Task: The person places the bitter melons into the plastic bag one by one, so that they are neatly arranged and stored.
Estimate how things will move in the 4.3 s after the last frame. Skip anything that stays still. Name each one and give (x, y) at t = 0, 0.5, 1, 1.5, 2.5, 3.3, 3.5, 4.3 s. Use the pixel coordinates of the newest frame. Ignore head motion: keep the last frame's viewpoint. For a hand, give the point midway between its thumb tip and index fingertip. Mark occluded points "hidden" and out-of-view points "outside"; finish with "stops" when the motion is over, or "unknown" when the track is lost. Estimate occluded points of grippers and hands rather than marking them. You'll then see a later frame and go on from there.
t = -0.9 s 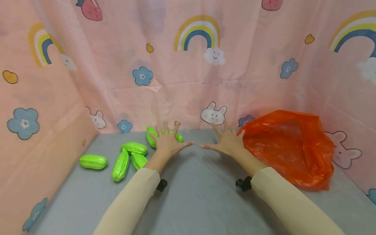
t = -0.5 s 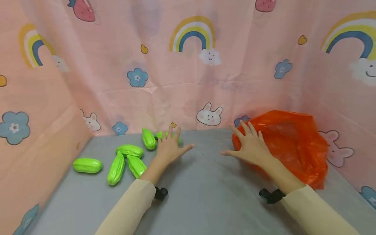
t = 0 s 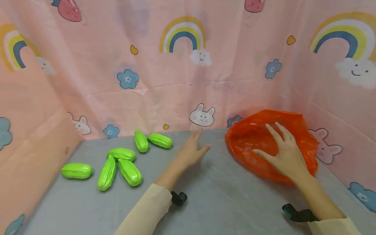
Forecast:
green bitter melon: (160, 140) (160, 140) (160, 140) (160, 140) (160, 140) (166, 141) (168, 141) (173, 143)
orange-red plastic bag: (272, 146) (272, 146) (273, 147) (260, 146) (258, 148) stops
left hand: (211, 136) (231, 137) (240, 140) (225, 140) (176, 131) (172, 135) (174, 136) (178, 138)
right hand: (265, 137) (308, 137) (306, 146) (292, 146) stops

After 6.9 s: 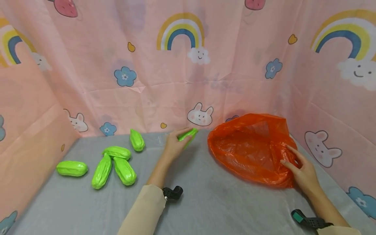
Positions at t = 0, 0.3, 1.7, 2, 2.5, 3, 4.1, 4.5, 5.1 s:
green bitter melon: (187, 136) (197, 134) (229, 140) (230, 144) (230, 148) (230, 151) stops
left hand: (197, 131) (208, 131) (237, 135) (238, 138) (239, 142) (239, 145) (228, 132) (211, 128) (178, 123)

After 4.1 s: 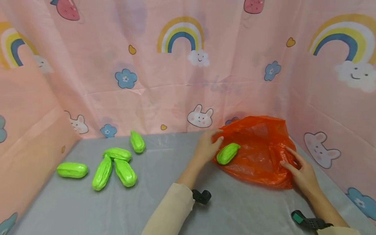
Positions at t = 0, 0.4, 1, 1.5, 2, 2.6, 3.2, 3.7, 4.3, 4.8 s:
green bitter melon: (137, 142) (137, 142) (137, 142) (137, 142) hidden hidden (144, 132) (159, 129) (178, 128) (195, 127)
left hand: (228, 134) (211, 129) (179, 125) (159, 126) (152, 131) (148, 136) (153, 127) (166, 120) (185, 120) (198, 119)

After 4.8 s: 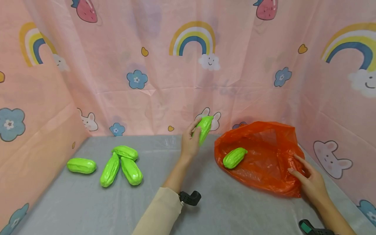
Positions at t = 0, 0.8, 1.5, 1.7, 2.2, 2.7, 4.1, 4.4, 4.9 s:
green bitter melon: (203, 129) (229, 135) (245, 145) (248, 148) (254, 156) (250, 157) (250, 168) stops
left hand: (206, 122) (237, 130) (250, 136) (254, 139) (262, 148) (258, 149) (253, 145) (238, 140) (208, 137)

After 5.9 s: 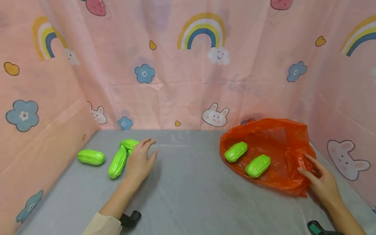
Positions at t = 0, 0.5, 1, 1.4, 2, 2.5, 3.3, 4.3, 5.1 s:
green bitter melon: (138, 164) (138, 164) (140, 164) (144, 162) (146, 160) (148, 154) (168, 152) (198, 143) (232, 141)
left hand: (163, 145) (151, 150) (151, 154) (153, 155) (158, 158) (158, 152) (173, 147) (205, 140) (239, 138)

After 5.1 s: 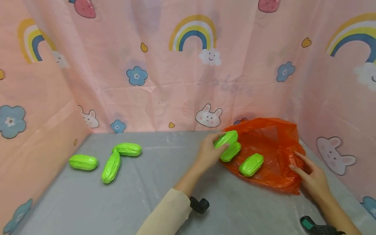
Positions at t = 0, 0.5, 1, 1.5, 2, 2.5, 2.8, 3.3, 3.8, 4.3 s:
green bitter melon: (226, 141) (236, 145) (243, 149) (247, 154) (246, 155) (247, 157) (247, 158) (245, 157) (243, 159) (242, 159)
left hand: (232, 138) (243, 140) (250, 143) (254, 148) (252, 149) (254, 153) (255, 155) (253, 153) (247, 149) (225, 144)

